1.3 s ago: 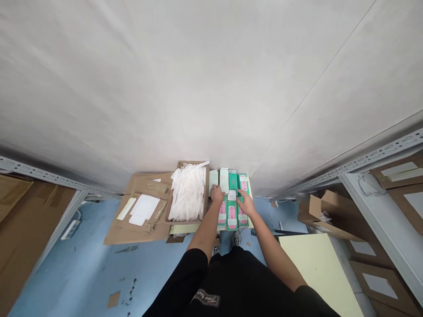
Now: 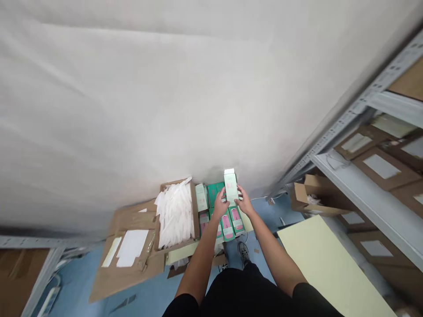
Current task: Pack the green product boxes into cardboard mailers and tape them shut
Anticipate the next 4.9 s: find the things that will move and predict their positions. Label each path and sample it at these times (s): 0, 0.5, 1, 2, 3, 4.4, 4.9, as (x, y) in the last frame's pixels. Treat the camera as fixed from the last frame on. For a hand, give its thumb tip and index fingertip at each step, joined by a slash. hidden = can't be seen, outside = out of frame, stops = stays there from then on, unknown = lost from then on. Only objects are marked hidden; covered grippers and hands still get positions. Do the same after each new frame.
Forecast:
pale green product box: (231, 187) (284, 210) (384, 281) (357, 281) (341, 254) (351, 270) (354, 269)
left hand: (229, 202)/(225, 187) (277, 225)/(277, 206) (363, 287)/(364, 266) unknown
right hand: (235, 201)/(236, 186) (287, 227)/(291, 209) (378, 304)/(389, 287) (349, 284)/(358, 284) (338, 261)/(350, 256) (347, 274)/(352, 273) (351, 267)/(363, 270)

